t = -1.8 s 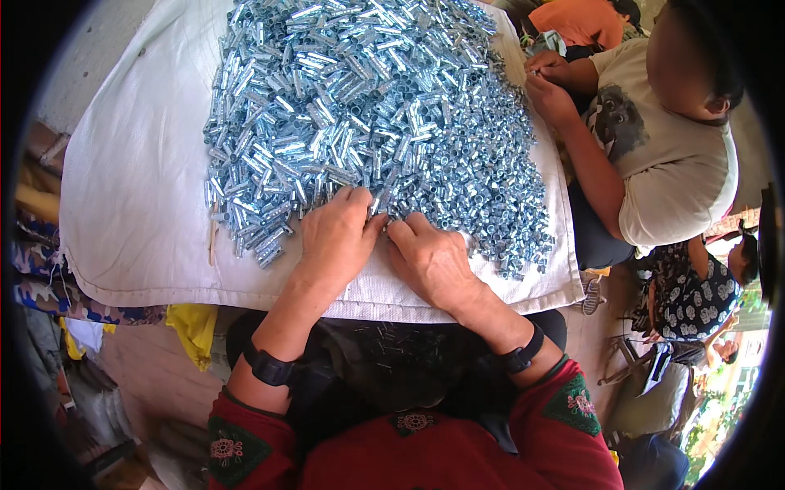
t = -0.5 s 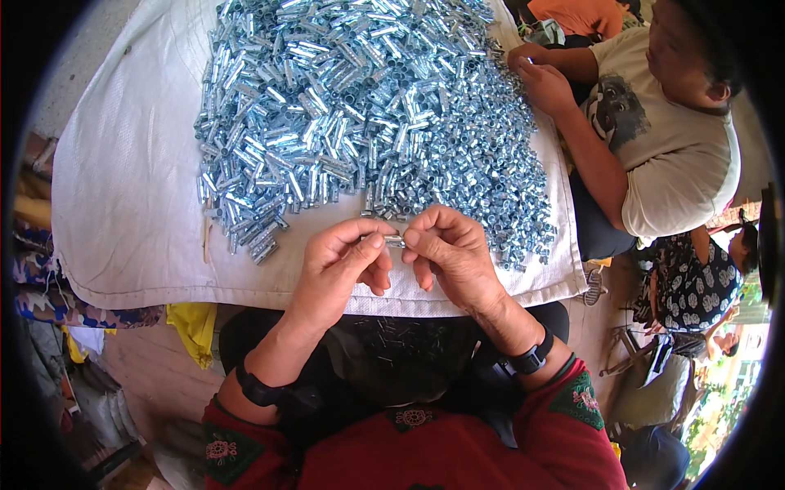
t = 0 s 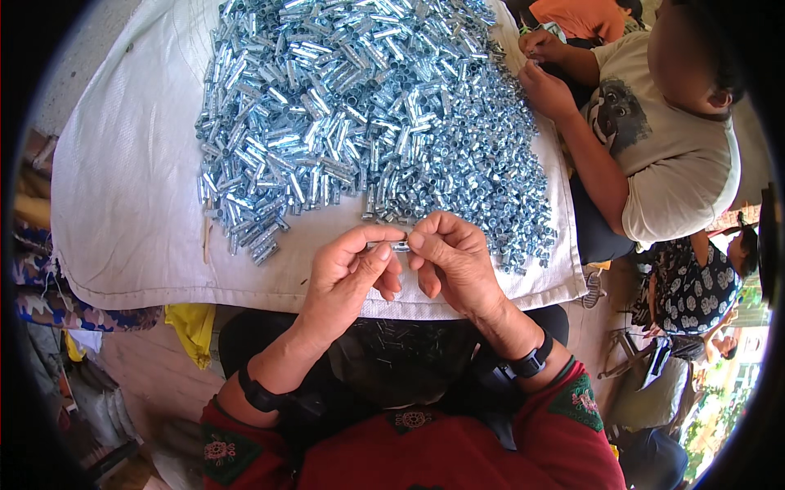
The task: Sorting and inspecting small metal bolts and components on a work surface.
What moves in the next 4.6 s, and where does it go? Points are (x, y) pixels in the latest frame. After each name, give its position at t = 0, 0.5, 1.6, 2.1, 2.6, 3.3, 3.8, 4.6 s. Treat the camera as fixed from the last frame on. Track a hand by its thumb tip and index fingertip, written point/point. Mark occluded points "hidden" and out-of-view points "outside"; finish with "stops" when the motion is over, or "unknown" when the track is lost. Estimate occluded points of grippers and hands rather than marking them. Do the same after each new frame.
silver metal anchor sleeve: (392, 246) (406, 337) hidden hidden hidden hidden hidden hidden
silver metal anchor sleeve: hidden hidden hidden (325, 231) (389, 243) (362, 246) (372, 255) hidden
small metal cone nut: hidden hidden hidden (386, 226) (407, 234) (390, 260) (391, 256) hidden
left hand: (386, 249)/(401, 237) (396, 334)/(416, 324) (328, 243)/(322, 219) (335, 241)/(334, 228) (378, 252)/(372, 241) (364, 248)/(372, 241) (369, 253)/(383, 249) (373, 306)/(370, 288)
right hand: (417, 235)/(417, 242) (416, 335)/(420, 323) (396, 232)/(391, 218) (403, 237)/(403, 224) (411, 233)/(400, 225) (401, 256)/(397, 253) (402, 247)/(399, 253) (394, 264)/(401, 265)

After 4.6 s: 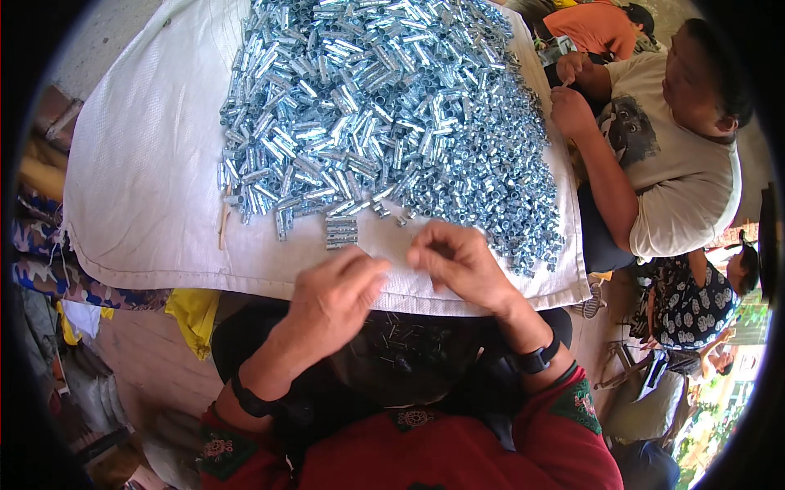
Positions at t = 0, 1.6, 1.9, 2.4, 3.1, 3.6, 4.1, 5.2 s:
silver metal anchor sleeve: (341, 244) (377, 258) (378, 256) (386, 261) (387, 262) (387, 263) hidden hidden
silver metal anchor sleeve: (341, 236) (341, 236) (341, 236) (341, 236) (341, 236) (341, 236) (341, 236) (360, 241)
left hand: (390, 299)/(389, 281) (381, 258)/(389, 255) (381, 256)/(391, 252) (388, 267)/(394, 254) (388, 262)/(398, 251) (390, 256)/(401, 260) (388, 272)/(400, 285) (361, 250)/(357, 236)
right hand: (412, 259)/(418, 261) (415, 251)/(407, 251) (419, 248)/(412, 248) (416, 249)/(414, 252) (412, 254)/(412, 252) (410, 262)/(414, 261) (402, 286)/(416, 282) (419, 236)/(418, 228)

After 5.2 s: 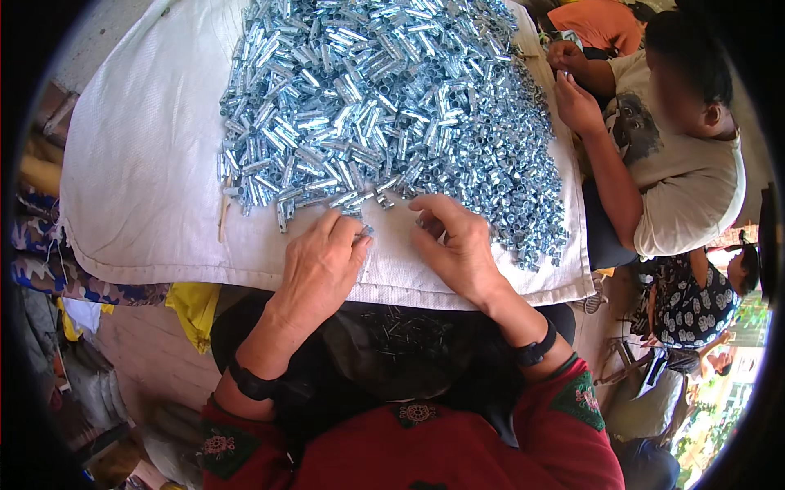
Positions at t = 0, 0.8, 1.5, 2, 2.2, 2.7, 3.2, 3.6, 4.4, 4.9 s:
silver metal anchor sleeve: (362, 233) (386, 251) (394, 255) (409, 342) hidden hidden hidden hidden hidden hidden
small metal cone nut: (420, 222) (403, 257) (409, 258) hidden hidden hidden hidden hidden hidden hidden
silver metal anchor sleeve: (346, 220) (346, 220) (346, 220) (346, 220) (347, 223) (349, 228) (369, 225) (381, 245) (389, 254) (394, 296)
small metal cone nut: hidden hidden (426, 221) (426, 221) (430, 221) (430, 226) (403, 250) (400, 253) (406, 258) hidden
left hand: (363, 242)/(359, 229) (370, 248)/(388, 243) (375, 248)/(401, 248) (403, 325)/(418, 333) (357, 240)/(355, 223) (356, 238)/(350, 216) (377, 238)/(371, 232) (375, 241)/(380, 240) (385, 252)/(405, 250) (386, 284)/(410, 294)
right hand: (421, 228)/(420, 220) (414, 251)/(409, 250) (416, 260)/(421, 253) (435, 354)/(433, 330) (430, 241)/(435, 231) (434, 230)/(436, 222) (411, 257)/(405, 248) (412, 251)/(406, 245) (416, 261)/(424, 254) (405, 309)/(422, 292)

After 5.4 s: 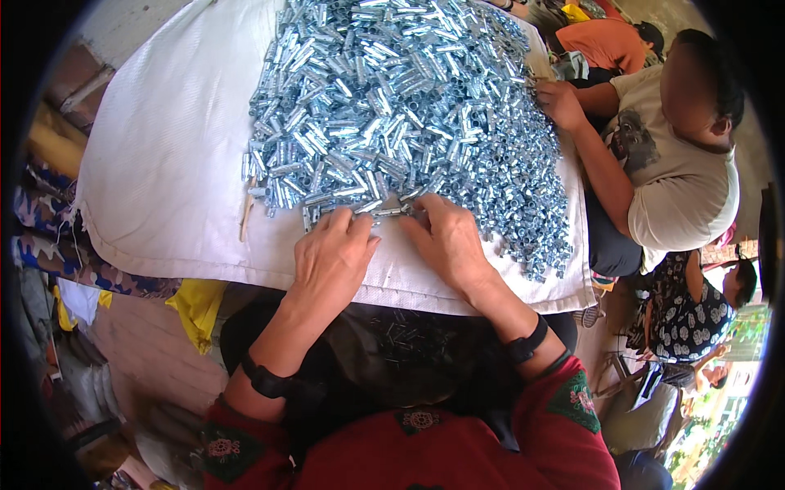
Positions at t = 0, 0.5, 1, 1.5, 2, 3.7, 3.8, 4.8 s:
silver metal anchor sleeve: (372, 223) (384, 229) (424, 245) (428, 246) (431, 256) hidden hidden hidden
small metal cone nut: hidden (421, 238) (433, 252) (435, 253) (434, 264) hidden hidden hidden
silver metal anchor sleeve: hidden hidden hidden hidden hidden (407, 230) (407, 231) (417, 250)
small metal cone nut: hidden hidden hidden hidden hidden (458, 236) (458, 236) (436, 253)
left hand: (373, 242)/(368, 227) (381, 236)/(376, 227) (417, 252)/(421, 250) (418, 249)/(426, 247) (417, 257)/(431, 259) (406, 240)/(404, 226) (406, 241)/(404, 227) (427, 257)/(429, 246)
right hand: (410, 218)/(417, 208) (428, 246)/(430, 237) (445, 246)/(441, 245) (446, 244)/(440, 245) (445, 250)/(440, 255) (465, 241)/(465, 233) (463, 240)/(464, 232) (446, 250)/(444, 247)

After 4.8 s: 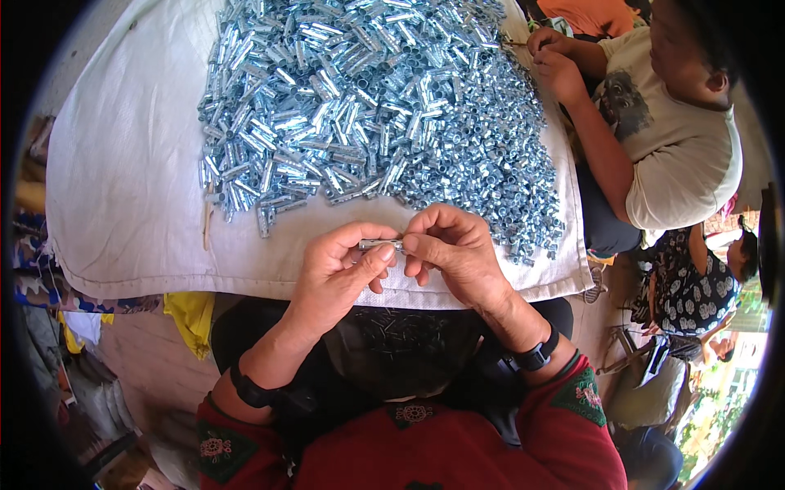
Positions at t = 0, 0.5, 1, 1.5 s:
silver metal anchor sleeve: (379, 244) (386, 259) hidden hidden
small metal cone nut: (401, 245) (396, 260) hidden hidden
left hand: (389, 251)/(394, 237) (378, 249)/(395, 261) (357, 219)/(352, 202) (360, 224)/(354, 213)
right hand: (411, 242)/(410, 237) (402, 258)/(410, 265) (432, 220)/(439, 214) (428, 225)/(435, 219)

